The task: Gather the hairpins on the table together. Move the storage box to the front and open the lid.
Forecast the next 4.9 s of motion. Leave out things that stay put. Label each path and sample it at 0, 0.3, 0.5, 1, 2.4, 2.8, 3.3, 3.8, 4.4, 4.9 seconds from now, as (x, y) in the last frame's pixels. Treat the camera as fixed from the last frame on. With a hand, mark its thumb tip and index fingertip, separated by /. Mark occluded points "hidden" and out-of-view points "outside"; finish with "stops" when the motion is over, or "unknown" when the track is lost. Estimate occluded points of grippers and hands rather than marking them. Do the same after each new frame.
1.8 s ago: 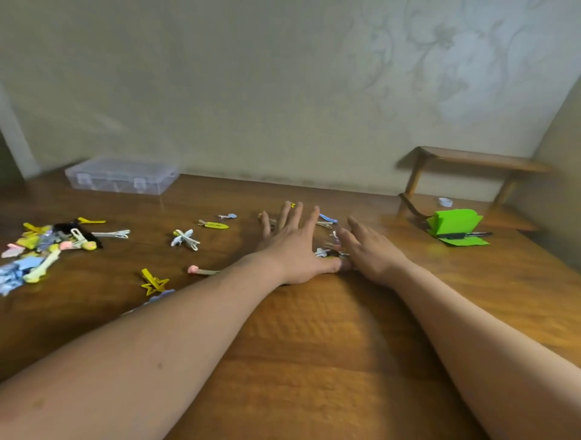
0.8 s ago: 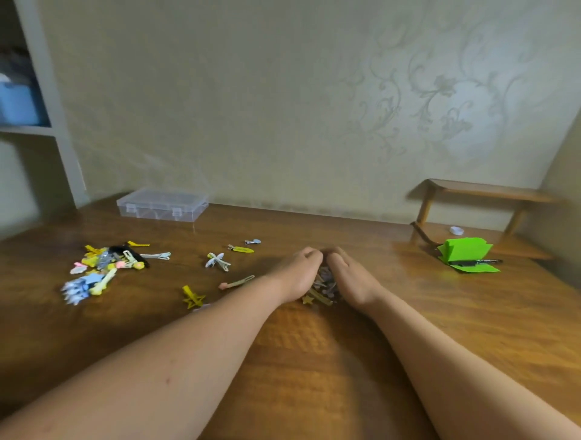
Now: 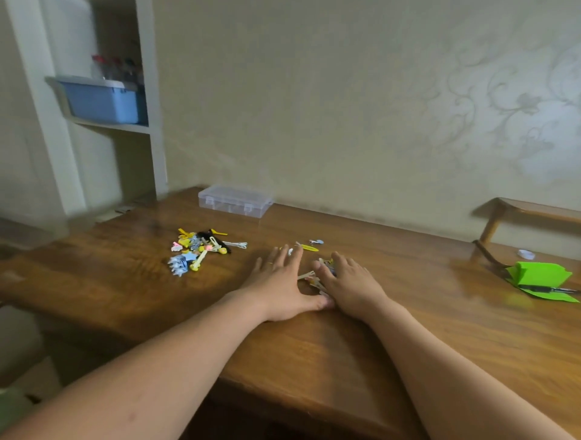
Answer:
clear plastic storage box: (236, 201) (236, 201) (236, 201) (236, 201) (236, 201) (236, 201) (236, 201) (236, 201) (248, 201) (385, 248)
pile of colorful hairpins: (314, 279) (316, 267) (318, 263) (328, 292) (304, 289) (310, 294) (316, 293) stops
cluster of pastel and black hairpins: (198, 249) (198, 249) (198, 249) (198, 249) (282, 293) (286, 295) (300, 297) hidden hidden hidden
left hand: (334, 301)/(301, 243) (329, 281)/(301, 231) (329, 276)/(308, 230) (331, 274)/(328, 244) (314, 252)/(308, 241) (327, 264)/(315, 240) (336, 272)/(319, 239) (268, 208)/(265, 212) (232, 197)/(219, 189) (344, 235)/(345, 240)
right hand: (315, 262)/(332, 254) (318, 232)/(319, 234) (310, 226)/(303, 242) (331, 246)/(319, 259) (329, 256)/(332, 254) (337, 250)/(335, 251) (331, 252)/(325, 253) (334, 227)/(327, 238) (268, 212)/(270, 197) (411, 270)/(420, 250)

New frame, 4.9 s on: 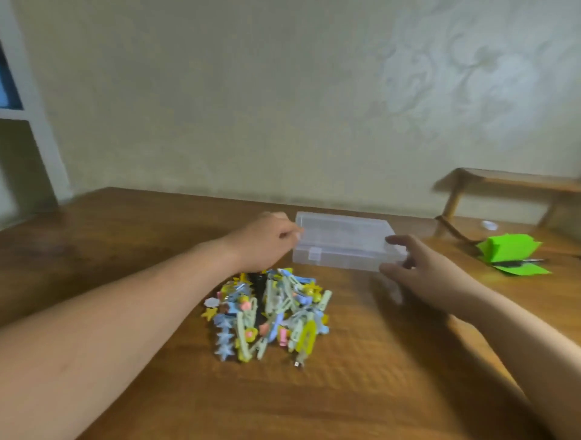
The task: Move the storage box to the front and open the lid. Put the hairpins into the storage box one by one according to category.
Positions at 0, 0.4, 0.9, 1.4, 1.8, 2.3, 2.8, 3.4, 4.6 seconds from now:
clear plastic storage box: (347, 242) (367, 250) (357, 245) (344, 245) (334, 239) stops
pale green hairpin with yellow flower: hidden hidden hidden hidden hidden hidden (315, 291) (323, 240) (303, 242)
left hand: (297, 232)/(299, 237) (358, 270)/(344, 222) (363, 204)/(334, 191) (308, 212)/(295, 223) (263, 203)/(262, 207) (247, 230)/(253, 239) (255, 234)/(261, 244) (254, 233)/(259, 246) (253, 233)/(258, 249)
right hand: (380, 266)/(387, 238) (372, 272)/(405, 231) (377, 270)/(400, 232) (376, 269)/(389, 258) (389, 246)/(414, 232) (315, 271)/(302, 270) (321, 292)/(304, 284) (322, 258)/(327, 253) (320, 254)/(328, 267)

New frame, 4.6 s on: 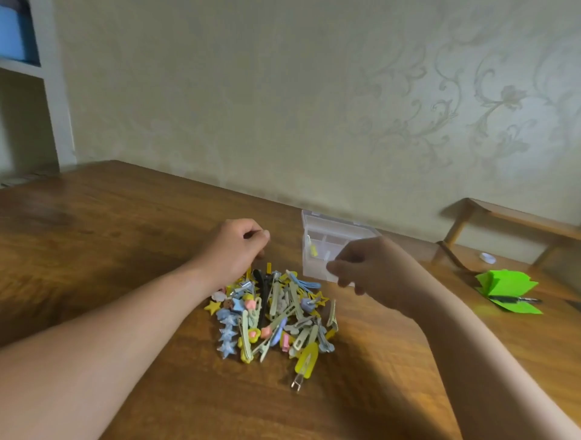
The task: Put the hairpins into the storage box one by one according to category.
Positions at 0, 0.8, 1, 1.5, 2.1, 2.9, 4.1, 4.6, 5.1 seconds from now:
cream hairpin with yellow tip: (332, 318) (356, 230) (331, 220) (317, 242) hidden hidden hidden hidden hidden
blue flower hairpin: (308, 305) (308, 305) (308, 305) (308, 305) (308, 305) (331, 257) (323, 249) stops
yellow star hairpin: (320, 299) (320, 299) (320, 299) (320, 299) (320, 299) (320, 299) (320, 299) (326, 307) (344, 246)
right hand: (332, 263)/(338, 278) (359, 225)/(355, 237) (336, 218)/(335, 225) (317, 237)/(323, 244) (322, 281)/(311, 279) (331, 264)/(329, 260) (336, 227)/(331, 233) (320, 300)/(322, 296) (352, 248)/(350, 246)

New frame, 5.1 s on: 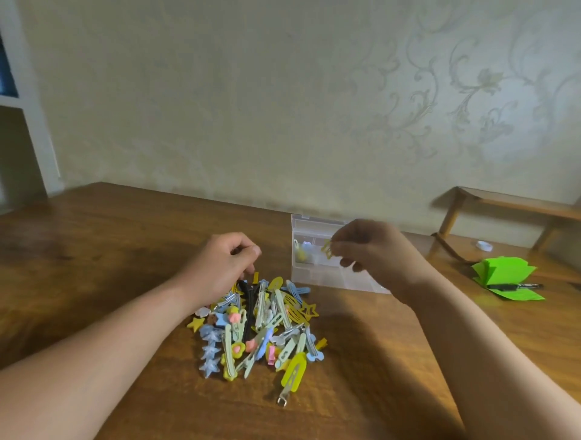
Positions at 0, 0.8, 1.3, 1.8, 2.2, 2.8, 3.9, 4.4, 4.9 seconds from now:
yellow star hairpin: (329, 249) (321, 253) (324, 265) (321, 268) (321, 268) (321, 268) hidden hidden hidden
light blue hairpin: hidden hidden hidden hidden (302, 310) (302, 310) (302, 310) (302, 310) (314, 329)
right hand: (338, 251)/(336, 248) (334, 244)/(328, 251) (337, 256)/(333, 263) (318, 284)/(314, 294) (322, 314)/(307, 305) (327, 297)/(317, 306) (326, 262)/(320, 267) (316, 303)/(287, 291) (321, 316)/(314, 315)

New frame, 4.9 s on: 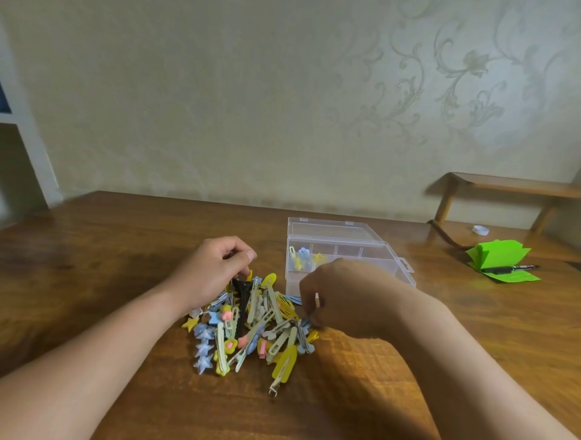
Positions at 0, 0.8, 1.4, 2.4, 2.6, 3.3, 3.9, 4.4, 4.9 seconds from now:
light blue hairpin: (306, 322) (320, 255) hidden (317, 263) (317, 263) hidden hidden hidden hidden
blue bow hairpin: (305, 344) (305, 344) (305, 344) (349, 233) (336, 245) (323, 263) (323, 263) (323, 263) hidden
slim yellow hairpin: (312, 337) (312, 337) (312, 337) (312, 337) (312, 337) (312, 337) (301, 339) (311, 299) (322, 249)
right hand: (311, 309)/(305, 308) (320, 251)/(331, 259) (311, 273)/(314, 278) (349, 222)/(351, 223) (329, 242)/(337, 237) (331, 231)/(328, 237) (306, 338)/(300, 327) (325, 304)/(326, 311) (324, 248)/(333, 252)

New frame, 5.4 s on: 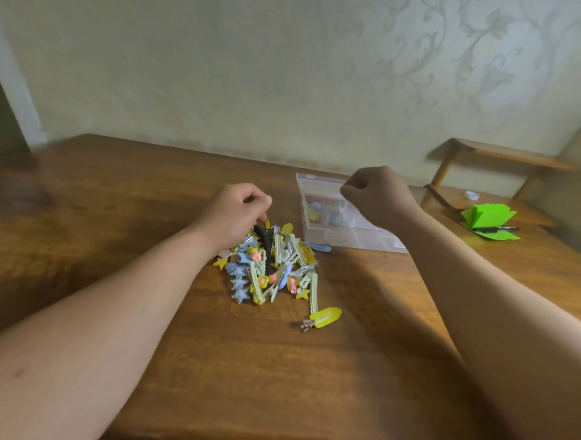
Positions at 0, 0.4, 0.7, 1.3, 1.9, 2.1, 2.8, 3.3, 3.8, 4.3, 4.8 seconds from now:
yellow oval hair clip with metal end: (323, 318) (323, 318) (316, 311) (362, 188) (361, 218) stops
yellow oval hair clip: (287, 230) (287, 230) (287, 230) (287, 230) (287, 230) (287, 230) (283, 229) (273, 211) (358, 179) (348, 215) (348, 215)
left hand: (268, 196)/(271, 209) (261, 188)/(266, 198) (263, 194)/(269, 202) (248, 178)/(257, 188) (252, 181)/(262, 191) (252, 181)/(261, 192) (255, 179)/(263, 191) (255, 180)/(262, 191) (257, 186)/(265, 196) (255, 189)/(266, 198) (258, 192)/(265, 201)
right hand: (349, 190)/(347, 196) (317, 285)/(318, 276) (318, 322)/(313, 308) (365, 183)/(368, 184) (360, 206)/(362, 205) (359, 206)/(362, 207) (286, 224)/(275, 223) (278, 208)/(273, 204) (365, 172)/(365, 170) (368, 203)/(360, 208) (357, 197)/(355, 208)

